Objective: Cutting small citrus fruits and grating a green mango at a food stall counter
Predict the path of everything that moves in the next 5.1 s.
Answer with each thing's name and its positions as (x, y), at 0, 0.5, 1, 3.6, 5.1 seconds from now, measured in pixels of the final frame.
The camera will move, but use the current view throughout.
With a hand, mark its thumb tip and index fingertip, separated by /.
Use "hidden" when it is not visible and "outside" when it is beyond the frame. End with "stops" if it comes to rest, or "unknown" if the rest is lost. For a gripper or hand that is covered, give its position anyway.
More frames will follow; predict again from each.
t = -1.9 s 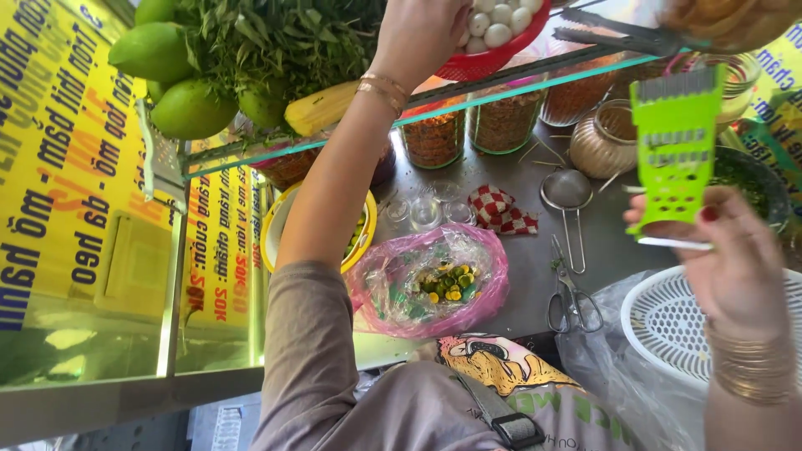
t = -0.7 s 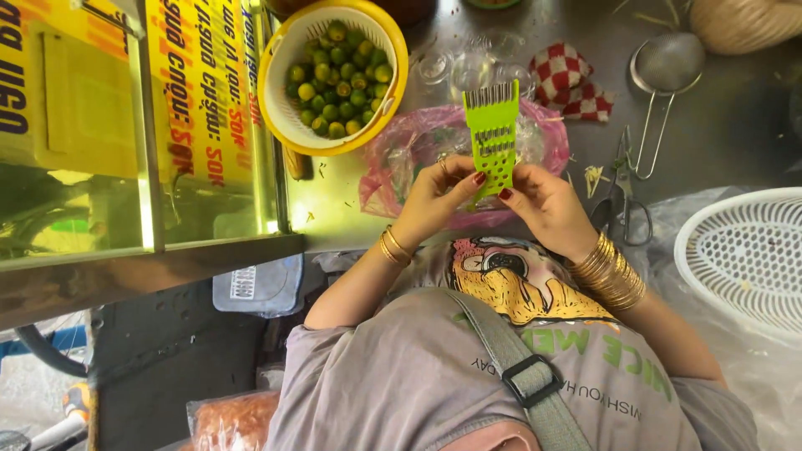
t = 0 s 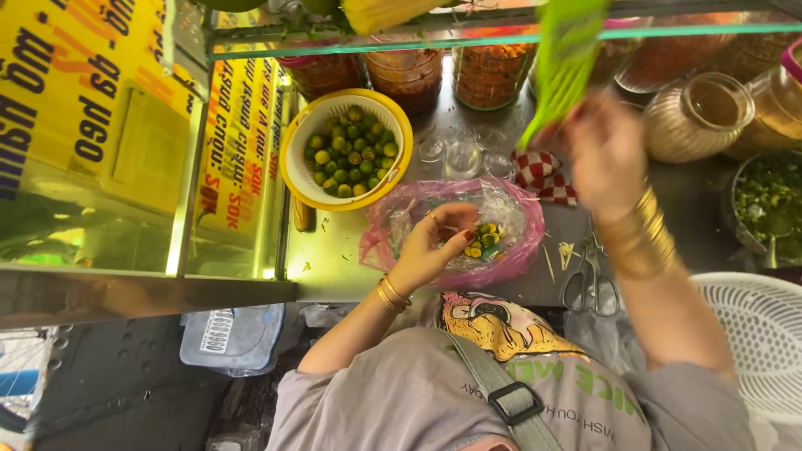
lime-green plastic grater-peeler: (564, 63) (530, 195) (492, 183) (571, 223) (483, 204)
left hand: (473, 235)/(473, 210) (496, 251)/(495, 222) (458, 239)/(472, 219) unknown
right hand: (562, 116)/(557, 118) (504, 222)/(484, 200) (503, 214)/(489, 198) (564, 211)/(545, 220) (482, 188)/(465, 203)

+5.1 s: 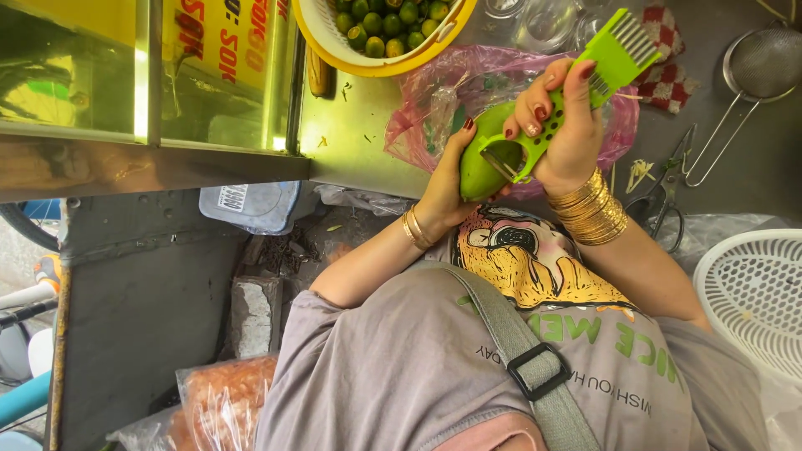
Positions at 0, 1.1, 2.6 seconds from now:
lime-green plastic grater-peeler: (574, 95) (644, 60) (550, 84)
left hand: (474, 127)/(502, 137) (448, 132)/(484, 132) (480, 117)/(510, 126)
right hand: (584, 69)/(546, 89) (656, 58)/(627, 8) (541, 118)/(535, 71)

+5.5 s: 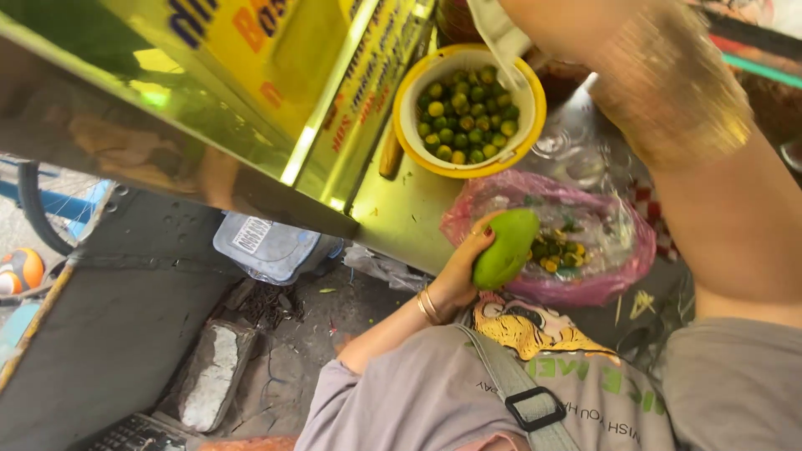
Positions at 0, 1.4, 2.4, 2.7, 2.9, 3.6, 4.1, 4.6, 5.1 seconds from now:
green mango: (505, 248) (524, 252) (520, 268) (512, 264) (515, 255) (527, 263) (530, 264) (526, 241) (520, 252)
white plastic grater-peeler: (499, 35) (668, 213) (623, 201) (639, 196) (606, 198) (644, 199) (615, 210) (664, 226) (642, 204)
left hand: (494, 230)/(504, 212) (514, 235)/(523, 239) (511, 253)/(532, 251) (504, 252)/(523, 238) (507, 235)/(521, 240) (526, 243)/(539, 227) (534, 239)/(553, 226) (517, 222)/(533, 237) (516, 227)/(536, 246)
right hand: (556, 1)/outside (700, 218)/(643, 183) (607, 189)/(616, 185) (608, 193)/(615, 192) (594, 214)/(598, 203) (634, 183)/(643, 165) (598, 203)/(603, 179) (624, 223)/(635, 194) (613, 198)/(619, 179)

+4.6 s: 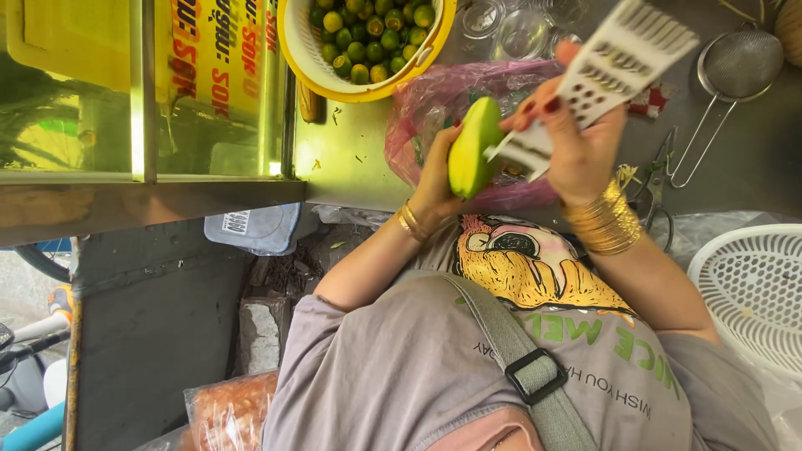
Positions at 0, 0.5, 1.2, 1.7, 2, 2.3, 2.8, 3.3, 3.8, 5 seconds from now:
green mango: (475, 148) (469, 163) (479, 168) (472, 174) (481, 191) (489, 179) (478, 145) (472, 163) (485, 150) (477, 165)
white plastic grater-peeler: (595, 88) (580, 64) (592, 55) (590, 69) (620, 53) (550, 86) (576, 86) (594, 61) (554, 74) (599, 77)
left hand: (459, 129)/(484, 140) (453, 137)/(487, 150) (474, 144)/(495, 154) (467, 152)/(485, 138) (475, 170)/(499, 152) (483, 149)/(517, 161) (468, 117)/(492, 124) (463, 141)/(490, 147) (478, 119)/(500, 108) (466, 141)/(483, 125)
right hand: (549, 100)/(554, 57) (545, 68)/(549, 41) (563, 49)/(571, 17) (574, 54)/(578, 18) (606, 31)/(614, 1) (533, 82)/(530, 46) (536, 96)/(539, 57) (556, 60)/(567, 23) (533, 70)/(533, 34) (552, 79)/(559, 39)

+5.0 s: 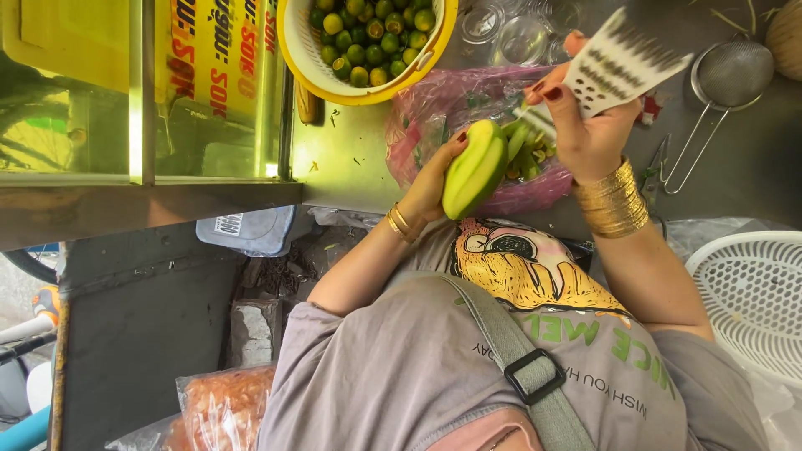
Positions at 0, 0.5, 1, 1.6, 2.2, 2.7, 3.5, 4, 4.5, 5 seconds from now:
green mango: (475, 169) (475, 166) (480, 168) (476, 167) (472, 160) (474, 173) (491, 189) (480, 153) (468, 163) (467, 167)
white plastic grater-peeler: (599, 85) (599, 65) (564, 68) (600, 81) (590, 83) (589, 63) (555, 91) (540, 116) (595, 73) (591, 71)
left hand: (465, 145)/(481, 129) (465, 135)/(497, 141) (472, 141)/(484, 131) (469, 145)/(479, 127) (460, 132)/(496, 141) (468, 149)/(490, 154) (488, 216)/(499, 167) (473, 131)/(495, 142) (458, 133)/(483, 142) (455, 135)/(494, 147)
right hand: (553, 86)/(560, 47) (571, 56)/(580, 18) (545, 55)/(547, 30) (564, 78)/(579, 33) (549, 87)/(555, 52) (555, 59)/(563, 29) (545, 71)/(536, 53) (504, 121)/(495, 138) (555, 68)/(560, 42) (556, 65)/(563, 38)

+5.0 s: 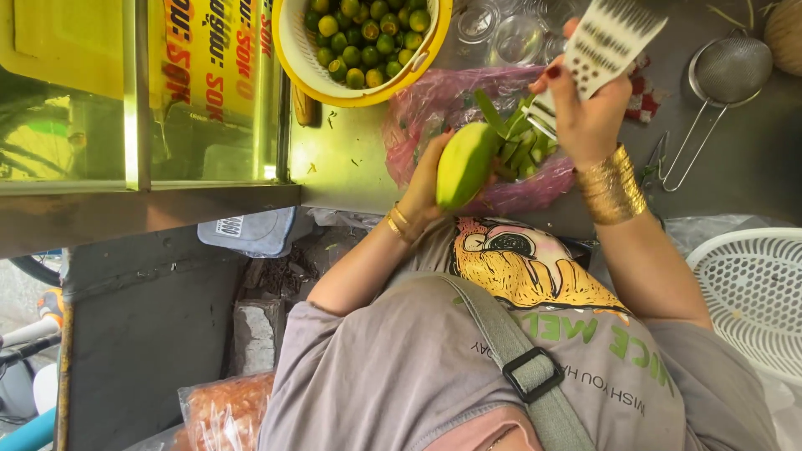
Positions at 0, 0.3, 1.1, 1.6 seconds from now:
green mango: (465, 165) (476, 141) (473, 158) (465, 169)
white plastic grater-peeler: (586, 68) (534, 112) (570, 76) (593, 48)
left hand: (453, 133)/(492, 146) (468, 117)/(489, 129) (466, 134)/(485, 117) (448, 148)/(467, 155)
right hand: (552, 62)/(558, 35) (496, 119)/(486, 115) (536, 77)/(540, 44) (555, 47)/(564, 13)

